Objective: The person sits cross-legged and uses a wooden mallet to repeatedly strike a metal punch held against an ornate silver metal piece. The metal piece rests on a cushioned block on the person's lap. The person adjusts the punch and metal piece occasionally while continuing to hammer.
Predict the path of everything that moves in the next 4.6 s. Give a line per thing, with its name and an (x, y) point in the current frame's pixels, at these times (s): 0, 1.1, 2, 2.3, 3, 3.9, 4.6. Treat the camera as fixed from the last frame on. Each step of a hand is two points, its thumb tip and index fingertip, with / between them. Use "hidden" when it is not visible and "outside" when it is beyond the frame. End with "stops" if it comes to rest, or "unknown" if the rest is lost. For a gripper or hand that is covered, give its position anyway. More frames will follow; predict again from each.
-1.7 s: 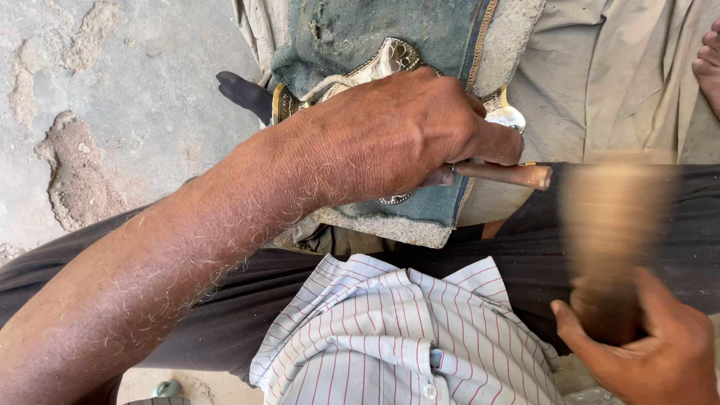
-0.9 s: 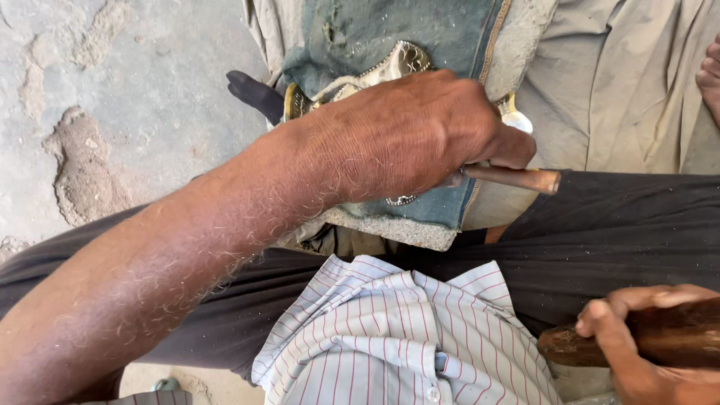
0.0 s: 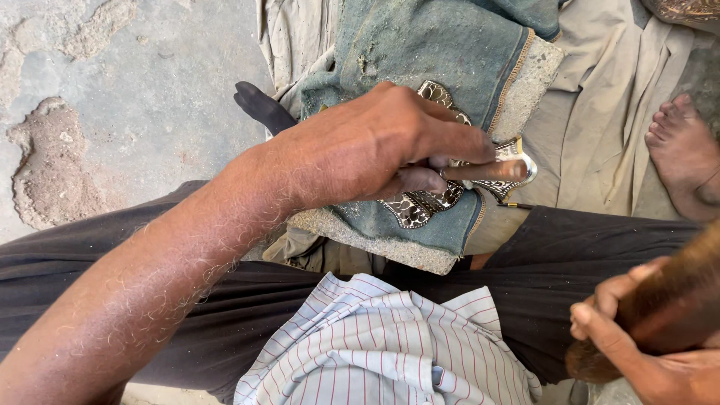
wooden mallet stick: (669, 306) (662, 269) (697, 291) (672, 268) (686, 262) (667, 341) (682, 310)
metal punch: (486, 172) (510, 192) (514, 194) (518, 190) (512, 189) (495, 141) (495, 146)
left hand: (454, 201)/(504, 155) (456, 211)/(532, 168) (460, 208)/(542, 167) (470, 212)/(550, 172) (460, 205)/(539, 162) (457, 183)/(508, 124) (461, 187)/(503, 133)
right hand: (582, 310)/(620, 274) (597, 329)/(640, 295) (621, 313)/(628, 300) (604, 328)/(634, 312) (629, 326)/(634, 323) (665, 321)/(666, 288) (614, 274)/(612, 285)

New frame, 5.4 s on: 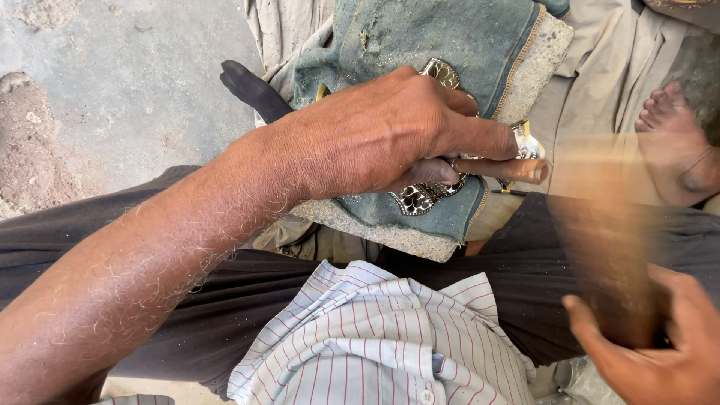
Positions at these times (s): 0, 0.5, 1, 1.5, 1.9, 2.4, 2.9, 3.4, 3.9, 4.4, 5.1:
wooden mallet stick: (608, 242) (654, 257) (637, 237) (562, 230) (547, 157) (525, 112) (471, 136) (524, 165) (551, 265) (488, 249) (482, 255)
metal punch: (501, 169) (511, 177) (562, 145) (396, 83) (386, 117) (382, 81) (390, 121) (408, 140) (431, 167) (429, 177) (420, 176)
ornate silver metal vase: (421, 192) (421, 192) (421, 192) (421, 192) (421, 192) (374, 148) (360, 149) (356, 149) (348, 137) stops
left hand: (462, 189)/(537, 141) (462, 198)/(537, 158) (504, 157)/(567, 114) (399, 128)/(391, 103) (357, 136)/(394, 103) (352, 94)/(375, 63) (351, 120)/(385, 93) (383, 177)/(414, 120) (405, 188)/(442, 149) (397, 197)/(461, 167) (393, 190)/(434, 161)
right hand: (595, 300)/(625, 278) (584, 300)/(612, 295) (559, 289)/(587, 264) (528, 269)/(536, 237) (489, 204)/(513, 167) (451, 160)/(475, 136) (431, 155)/(440, 140) (471, 219)/(499, 173) (481, 292)/(512, 254) (461, 312)/(487, 283) (451, 305)/(476, 285)

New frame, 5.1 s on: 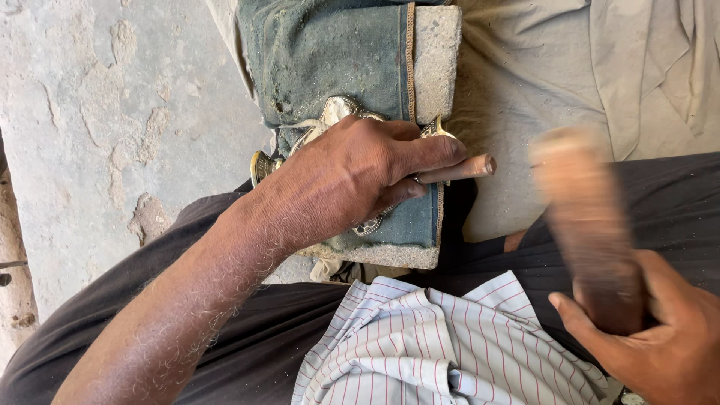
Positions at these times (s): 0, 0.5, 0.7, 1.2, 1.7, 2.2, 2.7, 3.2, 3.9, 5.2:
wooden mallet stick: (589, 231) (627, 225) (669, 244) (677, 304) (554, 215) (678, 255) (636, 156) (599, 173) (620, 172) (607, 191)
metal punch: (457, 170) (458, 170) (458, 170) (461, 168) (450, 153) (440, 135) (445, 140) (447, 140) (455, 143) (462, 146)
left hand: (433, 192)/(467, 149) (435, 192)/(463, 155) (440, 189)/(471, 151) (446, 177)/(477, 147) (436, 172)/(465, 127) (424, 174)/(439, 121) (418, 174)/(437, 128) (421, 171)/(442, 123) (425, 169)/(450, 119) (433, 183)/(481, 125)
right hand: (563, 297)/(591, 268) (561, 298)/(589, 282) (571, 299)/(596, 273) (603, 290)/(622, 289) (557, 294)/(580, 267) (610, 264)/(633, 241) (581, 253)/(617, 210) (599, 254)/(615, 225) (593, 263)/(616, 245) (593, 274)/(620, 250)

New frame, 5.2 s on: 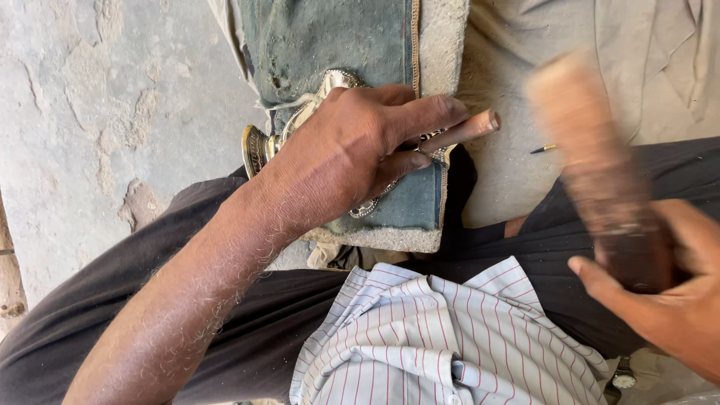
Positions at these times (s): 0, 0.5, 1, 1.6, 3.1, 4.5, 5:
wooden mallet stick: (602, 180) (585, 187) (673, 271) (670, 237) (678, 99) (604, 95) (589, 115)
metal punch: (460, 133) (458, 133) (460, 132) (453, 138) (413, 112) (421, 115) (426, 115)
left hand: (430, 170)/(480, 111) (438, 165)/(483, 110) (437, 161)/(488, 109) (421, 166)/(457, 115) (409, 158)/(410, 98) (411, 155)/(419, 94) (409, 159)/(421, 98)
right hand: (586, 263)/(613, 239) (579, 261)/(605, 230) (618, 239)/(653, 211) (573, 266)/(600, 251) (639, 170)/(641, 158) (646, 167)/(654, 164) (638, 185)/(644, 182)

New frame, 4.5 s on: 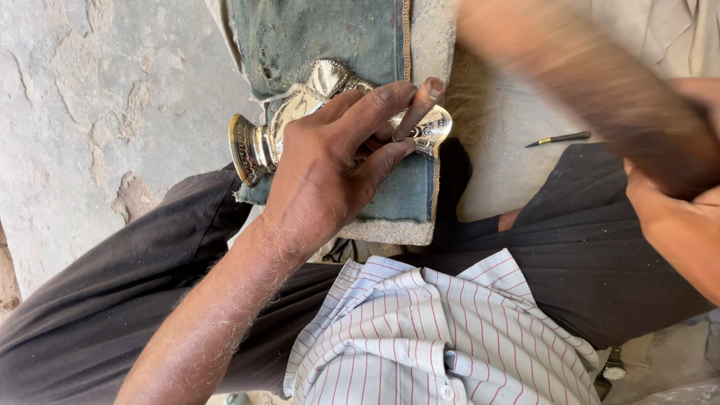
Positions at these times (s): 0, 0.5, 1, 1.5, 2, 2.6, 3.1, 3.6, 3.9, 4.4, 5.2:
wooden mallet stick: (602, 90) (586, 110) (665, 214) (690, 215) (676, 121) (576, 147) (584, 153) (683, 214) (686, 160) (594, 158) (587, 155)
metal punch: (417, 109) (423, 109) (418, 118) (427, 124) (428, 116) (427, 123) (436, 133) (421, 103) (424, 95) (450, 119) (446, 122)
left hand: (408, 149)/(415, 88) (405, 153)/(418, 91) (413, 158)/(419, 87) (417, 160)/(432, 94) (413, 157)/(427, 92) (422, 154)/(435, 90) (421, 160)/(441, 106) (405, 151)/(421, 82) (412, 143)/(428, 77) (427, 156)/(479, 100) (427, 154)/(471, 97)
right hand: (643, 163)/(650, 159) (635, 180)/(641, 178) (646, 194)/(679, 136) (596, 227)/(620, 228) (604, 203)/(628, 193) (596, 207)/(629, 168) (577, 227)/(602, 196) (614, 220)/(629, 191) (598, 240)/(624, 216) (589, 257)/(615, 220) (565, 244)/(592, 219)

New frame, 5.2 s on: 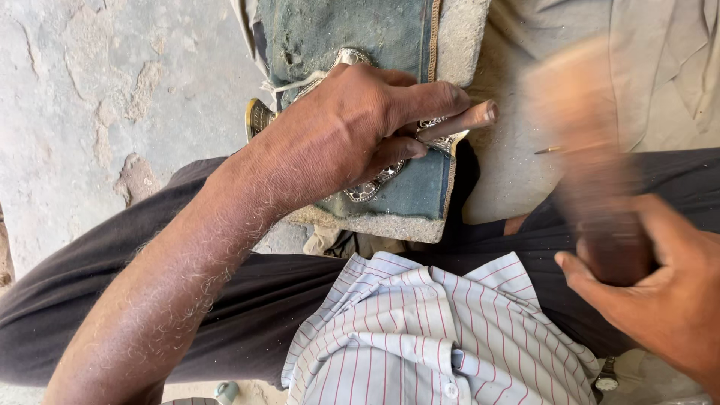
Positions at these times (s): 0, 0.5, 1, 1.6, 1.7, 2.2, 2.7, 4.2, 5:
wooden mallet stick: (592, 166) (646, 155) (560, 172) (672, 150) (607, 151) (684, 179) (681, 196) (652, 136) (606, 179)
metal punch: (457, 124) (457, 123) (457, 122) (459, 113) (457, 116) (458, 115) (460, 119) (459, 105) (319, 133)
left hand: (435, 155)/(484, 100) (441, 147)/(486, 101) (449, 132)/(472, 100) (435, 144)/(467, 91) (445, 137)/(458, 100) (437, 138)/(471, 92) (437, 136)/(482, 90) (434, 140)/(453, 99) (340, 168)/(326, 125)
right hand: (564, 253)/(593, 231) (575, 242)/(606, 244) (555, 256)/(577, 232) (572, 228)/(594, 238) (566, 237)/(595, 221) (561, 235)/(589, 218) (566, 242)/(598, 227) (587, 225)/(615, 210) (557, 210)/(567, 185)

